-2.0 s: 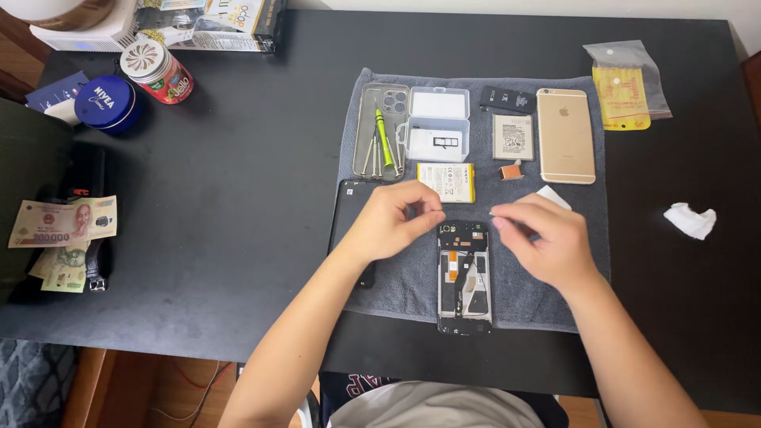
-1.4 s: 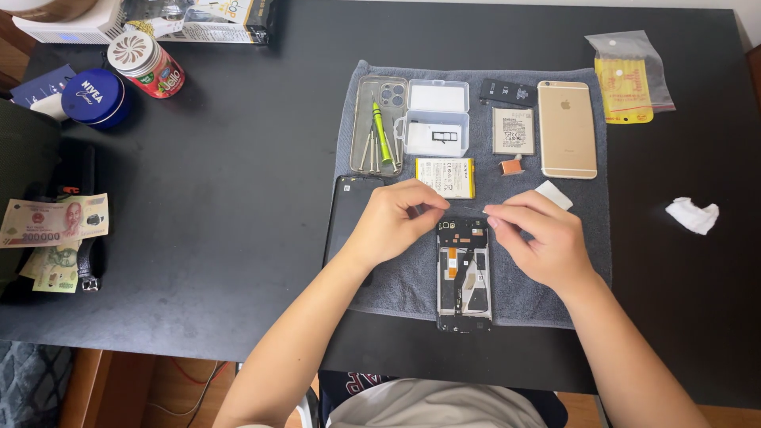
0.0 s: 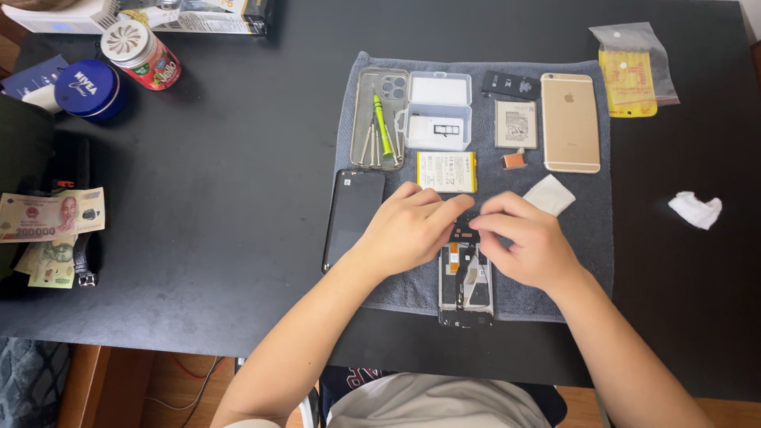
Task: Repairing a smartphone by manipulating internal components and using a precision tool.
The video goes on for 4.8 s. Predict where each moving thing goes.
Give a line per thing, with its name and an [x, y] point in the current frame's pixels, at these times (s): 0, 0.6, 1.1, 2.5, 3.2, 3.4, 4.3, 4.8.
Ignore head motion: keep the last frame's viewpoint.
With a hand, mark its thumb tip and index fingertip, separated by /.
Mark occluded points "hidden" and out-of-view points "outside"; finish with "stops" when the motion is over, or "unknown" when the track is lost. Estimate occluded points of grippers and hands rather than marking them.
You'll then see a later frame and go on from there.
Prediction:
thin silver precision screwdriver: [471, 225] [449, 195] [450, 196] [437, 190] hidden hidden hidden hidden
left hand: [448, 220]/[470, 200] [440, 220]/[450, 167] [444, 221]/[452, 173] [426, 222]/[437, 188] [445, 246]/[438, 218] [443, 246]/[439, 218] [439, 244]/[430, 225] [462, 253]/[454, 230]
right hand: [483, 221]/[474, 232] [457, 190]/[463, 202] [460, 192]/[465, 206] [450, 194]/[461, 210] [446, 199]/[443, 205] [447, 199]/[448, 209] [454, 196]/[442, 199] [449, 195]/[443, 202]

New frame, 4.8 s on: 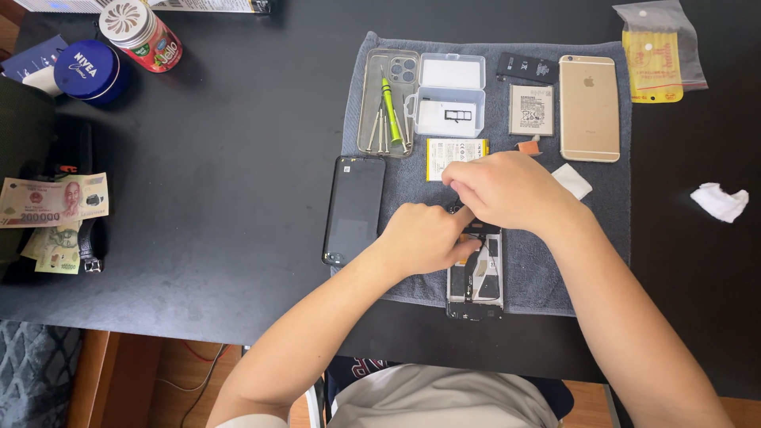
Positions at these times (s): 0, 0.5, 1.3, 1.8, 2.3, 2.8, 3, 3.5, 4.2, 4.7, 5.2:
thin silver precision screwdriver: hidden hidden hidden hidden hidden hidden hidden [507, 176] [583, 200] [575, 200] [575, 200]
left hand: [471, 244]/[463, 220] [466, 233]/[461, 232] [463, 237]/[449, 242] [459, 241]/[449, 247] [459, 238]/[453, 239] [458, 239]/[450, 242] [459, 238]/[453, 239] [462, 239]/[482, 206] [412, 106]/[422, 113] [414, 107]/[426, 115] [424, 107]/[435, 109]
right hand: [459, 184]/[453, 190] [458, 185]/[453, 189] [458, 188]/[438, 179] [456, 186]/[450, 188] [451, 186]/[448, 191] [457, 187]/[445, 188] [459, 184]/[448, 186] [513, 166]/[498, 161] [591, 195]/[589, 174] [585, 198]/[579, 180] [585, 198]/[579, 179]

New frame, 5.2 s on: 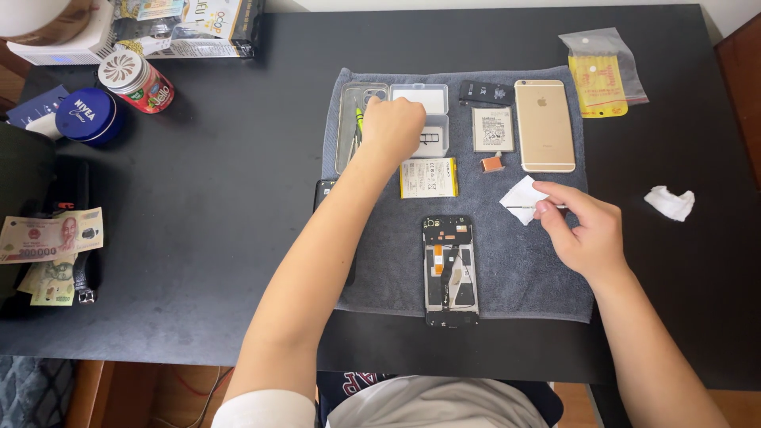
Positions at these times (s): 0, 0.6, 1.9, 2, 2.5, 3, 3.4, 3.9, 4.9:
thin silver precision screwdriver: [536, 207] [513, 221] [506, 225] [505, 227] [507, 226] [508, 226] [504, 229] [495, 208] [501, 212]
left hand: [398, 130]/[408, 132] [449, 217]/[450, 214] [474, 228]/[477, 216] [474, 228]/[478, 218] [473, 226]/[476, 217] [475, 227]/[478, 219] [477, 231]/[479, 229] [468, 216]/[465, 214] [465, 214]/[462, 204]
right hand: [544, 204]/[537, 187] [516, 217]/[508, 204] [512, 223]/[504, 212] [511, 225]/[505, 213] [515, 224]/[509, 211] [518, 223]/[512, 211] [515, 224]/[504, 215] [505, 198]/[493, 195] [515, 207]/[506, 203]

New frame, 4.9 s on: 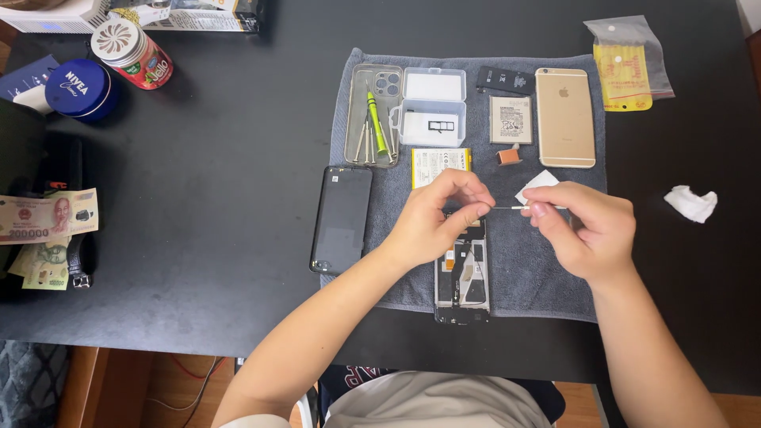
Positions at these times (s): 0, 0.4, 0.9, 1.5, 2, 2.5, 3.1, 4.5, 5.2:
thin silver precision screwdriver: [523, 208] [522, 207] [521, 207] [500, 201] [492, 204] hidden hidden hidden hidden
left hand: [485, 208]/[483, 198] [484, 206]/[480, 197] [483, 207]/[482, 199] [482, 215]/[494, 199] [480, 216]/[491, 197] [463, 215]/[476, 197] [463, 243]/[478, 173] [455, 245]/[473, 168] [455, 244]/[473, 168]
right hand: [538, 203]/[528, 199] [538, 203]/[529, 198] [538, 203]/[526, 201] [514, 204]/[502, 201] [499, 200]/[495, 205] [493, 195]/[499, 210] [490, 198]/[496, 210] [488, 194]/[482, 203] [488, 194]/[483, 202]

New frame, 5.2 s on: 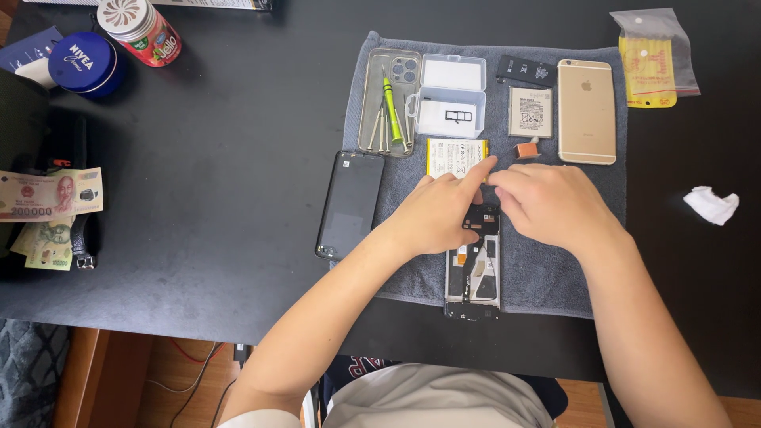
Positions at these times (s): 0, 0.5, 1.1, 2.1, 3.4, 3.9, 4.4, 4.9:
left hand: [468, 237]/[489, 160] [468, 239]/[489, 162] [467, 237]/[488, 160] [477, 236]/[498, 165] [410, 106]/[424, 109] stops
right hand: [504, 188]/[498, 196] [507, 186]/[496, 193] [504, 187]/[490, 191] [563, 187]/[555, 184] [564, 190]/[553, 192] stops

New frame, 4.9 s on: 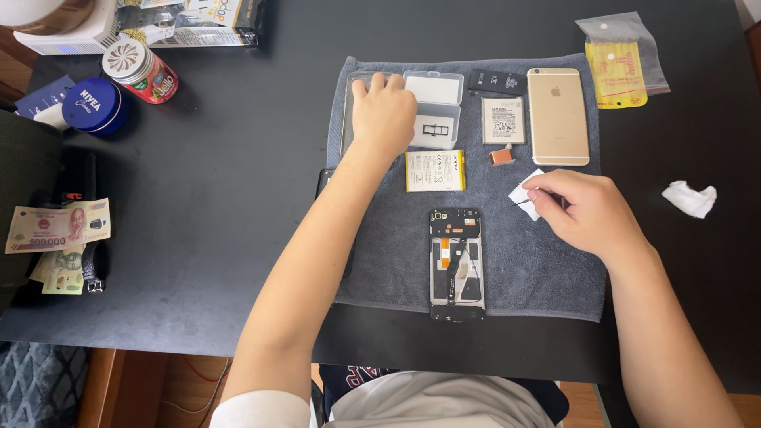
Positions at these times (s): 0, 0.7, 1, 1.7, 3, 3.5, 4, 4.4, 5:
thin silver precision screwdriver: [529, 200] [530, 200] [529, 200] [529, 200] [529, 199] [527, 201] [486, 211] [472, 216] [467, 223]
left hand: [387, 119]/[398, 122] [399, 114]/[407, 114] [393, 115]/[404, 116] [390, 110]/[400, 116] [400, 114]/[409, 117] [415, 139]/[414, 136] [428, 217]/[427, 212] [439, 226]/[435, 212] [442, 231]/[442, 216]
right hand: [537, 193]/[526, 195] [538, 193]/[529, 193] [538, 192]/[529, 193] [538, 192]/[528, 193] [539, 192]/[529, 193] [535, 195]/[525, 194] [490, 205]/[482, 203] [483, 211]/[475, 208] [475, 219]/[467, 217]

